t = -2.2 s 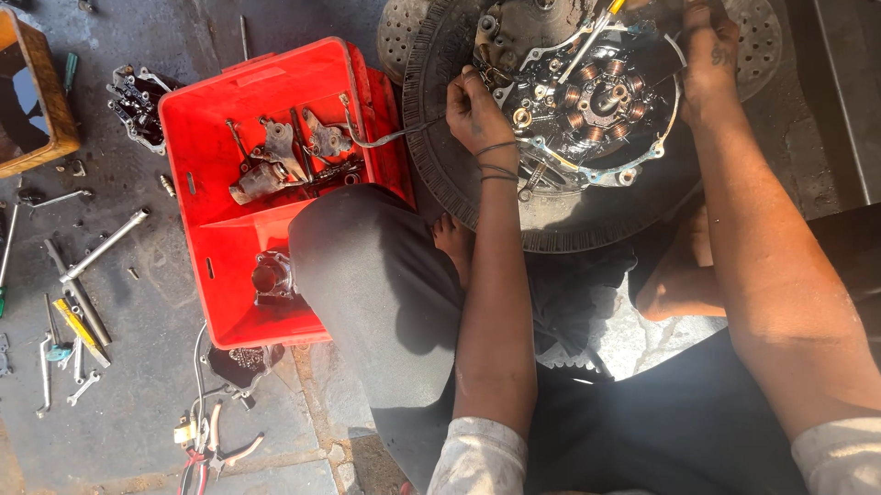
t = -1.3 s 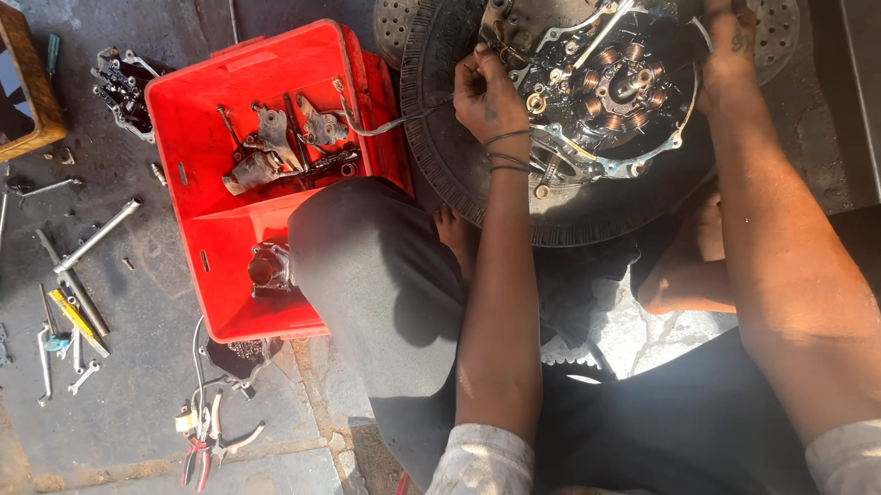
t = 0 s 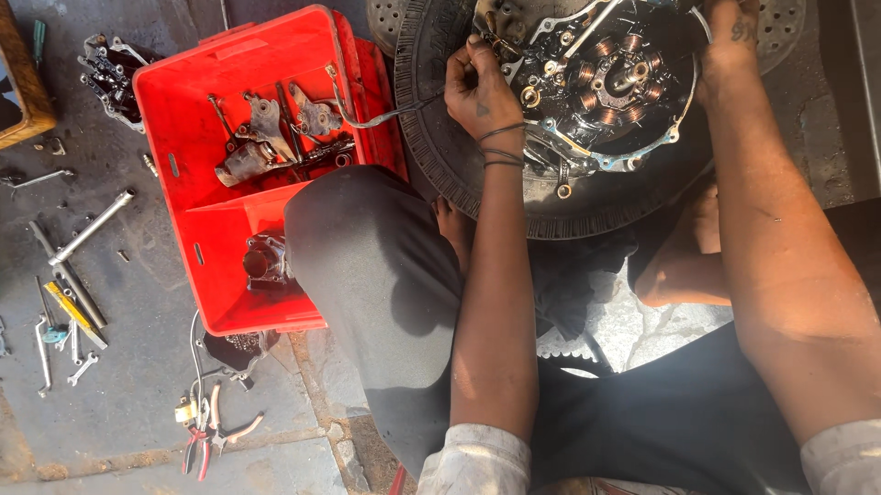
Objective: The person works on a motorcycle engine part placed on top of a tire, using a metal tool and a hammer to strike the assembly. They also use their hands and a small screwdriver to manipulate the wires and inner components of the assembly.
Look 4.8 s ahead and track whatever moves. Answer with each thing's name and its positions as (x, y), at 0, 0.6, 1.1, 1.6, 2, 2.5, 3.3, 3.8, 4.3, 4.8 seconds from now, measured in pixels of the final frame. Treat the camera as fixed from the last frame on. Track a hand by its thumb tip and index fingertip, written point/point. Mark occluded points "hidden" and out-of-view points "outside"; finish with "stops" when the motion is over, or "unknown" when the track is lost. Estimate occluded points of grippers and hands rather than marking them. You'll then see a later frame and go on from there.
motorcycle engine crankcase assembly: (592, 74) (592, 73) (591, 73) (594, 78) (588, 81) (581, 81) (584, 82) (578, 86) (509, 88) (550, 90)
left hand: (473, 39)/(488, 49) (474, 35)/(490, 45) (477, 33)/(486, 39) (485, 31)/(494, 41) (483, 31)/(493, 43) (460, 43)/(475, 54) (468, 16)/(476, 51) (491, 15)/(485, 60) (411, 38)/(426, 74) (447, 37)/(460, 82)
right hand: outside outside outside/(682, 7) (707, 6)/(684, 15) (696, 2)/(677, 15) (704, 4)/(685, 14) (710, 4)/(691, 14) (700, 6)/(682, 18) (671, 6)/(655, 19) (685, 5)/(666, 19)

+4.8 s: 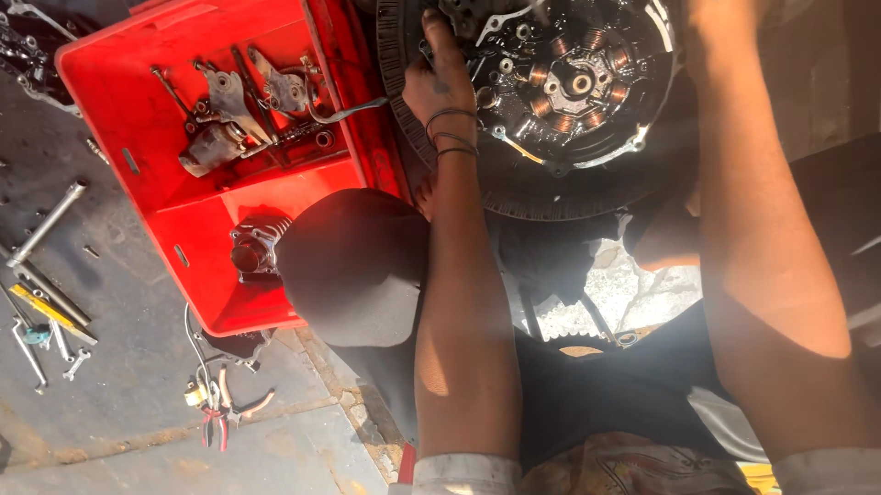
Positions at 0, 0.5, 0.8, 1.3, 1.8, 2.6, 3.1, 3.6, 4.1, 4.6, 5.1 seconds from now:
motorcycle engine crankcase assembly: (555, 69) (555, 75) (555, 78) (556, 73) (543, 71) (547, 76) (527, 77) (542, 73) (554, 66) (558, 64) (541, 45)
left hand: (429, 16)/(446, 59) (431, 29)/(457, 74) (439, 37)/(453, 76) (437, 29)/(451, 66) (431, 46)/(434, 56) (434, 38)/(447, 70) (421, 47)/(417, 68) (422, 23)/(441, 59) (439, 28)/(445, 50) (435, 11)/(460, 59) (434, 7)/(460, 55)

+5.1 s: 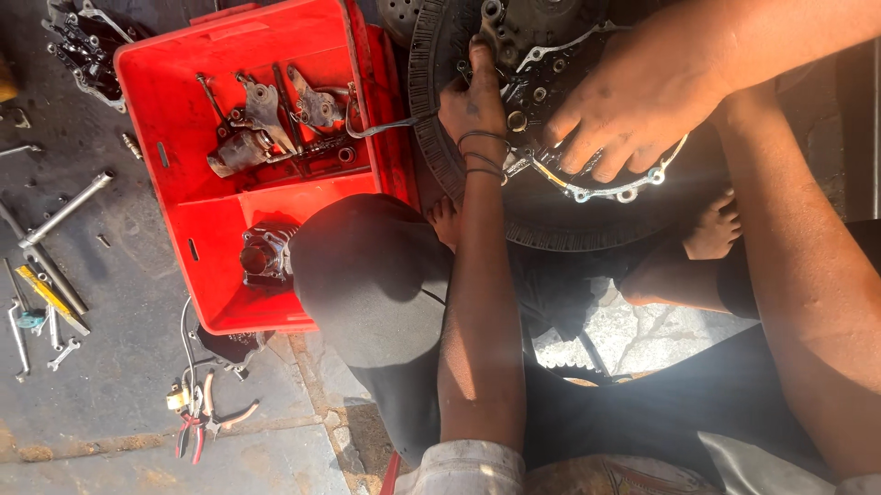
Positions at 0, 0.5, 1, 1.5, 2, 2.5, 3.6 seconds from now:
motorcycle engine crankcase assembly: (567, 83) (572, 81) (561, 85) (576, 87) (577, 90) (588, 99) (595, 101)
left hand: (478, 41)/(493, 85) (486, 37)/(499, 82) (468, 36)/(486, 80) (479, 38)/(494, 77) (487, 40)/(493, 81) (504, 34)/(502, 75) (514, 32)/(501, 72)
right hand: (702, 13)/(673, 26) (644, 52)/(628, 95) (652, 47)/(638, 52) (614, 96)/(592, 114) (610, 104)/(586, 113) (669, 75)/(630, 94) (644, 82)/(610, 57)

